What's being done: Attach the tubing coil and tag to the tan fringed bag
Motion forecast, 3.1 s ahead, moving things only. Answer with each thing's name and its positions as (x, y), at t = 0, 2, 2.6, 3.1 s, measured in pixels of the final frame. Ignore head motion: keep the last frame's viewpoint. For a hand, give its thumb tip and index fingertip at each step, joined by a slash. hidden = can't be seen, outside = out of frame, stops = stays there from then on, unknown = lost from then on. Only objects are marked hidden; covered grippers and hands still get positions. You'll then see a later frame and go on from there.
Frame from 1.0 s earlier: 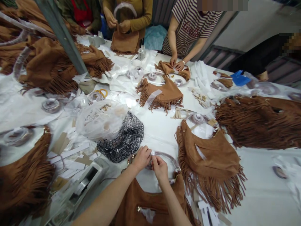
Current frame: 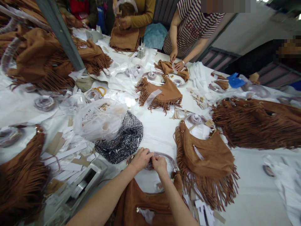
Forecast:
clear-wrapped tubing coil: (150, 163) (152, 165) (150, 173) (151, 173)
left hand: (150, 157)/(153, 156) (153, 165)/(155, 160) (151, 168)/(152, 166) (150, 169)/(152, 168)
right hand: (153, 156)/(152, 164) (154, 160)/(155, 163) (156, 163)/(151, 152) (155, 166)/(150, 154)

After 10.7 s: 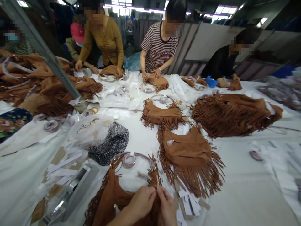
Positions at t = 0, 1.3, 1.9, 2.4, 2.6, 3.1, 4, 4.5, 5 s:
tan fringed bag: (126, 206) (136, 205) (137, 205) (136, 207) (136, 207) (135, 206) (135, 206) (135, 203) (133, 208)
brown paper hang tag: (158, 183) hidden hidden hidden hidden hidden hidden (157, 168) (160, 178)
left hand: (155, 192)/(156, 201) (155, 167)/(155, 172) (155, 169)/(155, 173) (153, 170)/(156, 173) (153, 169)/(156, 172) (152, 166)/(154, 165) (154, 168)/(155, 172) (151, 162)/(150, 165) (155, 163)/(155, 162)
right hand: (158, 187)/(156, 186) (157, 169)/(155, 173) (155, 167)/(155, 172) (160, 175)/(158, 177) (159, 176)/(158, 177) (162, 168)/(160, 171) (154, 167)/(152, 169) (155, 165)/(154, 165) (155, 161)/(155, 166)

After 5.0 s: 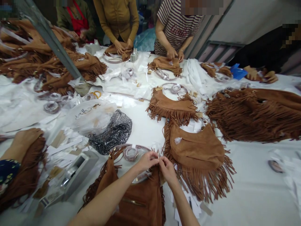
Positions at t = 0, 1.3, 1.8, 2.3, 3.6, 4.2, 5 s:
tan fringed bag: (134, 200) (134, 200) (134, 200) (134, 200) (130, 202) stops
brown paper hang tag: (162, 176) (159, 162) (160, 155) (157, 160) (148, 164) stops
small translucent zipper-pull wrapper: (115, 205) (115, 205) (115, 205) (115, 205) (115, 195) (109, 200) (107, 208)
left hand: (159, 160)/(159, 159) (149, 160)/(152, 156) (150, 149)/(148, 151) (156, 155)/(153, 157) (110, 191)/(111, 197) (112, 195)/(112, 201) (115, 203)/(113, 202)
right hand: (159, 158)/(158, 162) (161, 163)/(160, 160) (160, 156)/(160, 154) (153, 159)/(152, 153) (117, 199)/(116, 197) (121, 203)/(116, 201) (159, 169)/(163, 162)

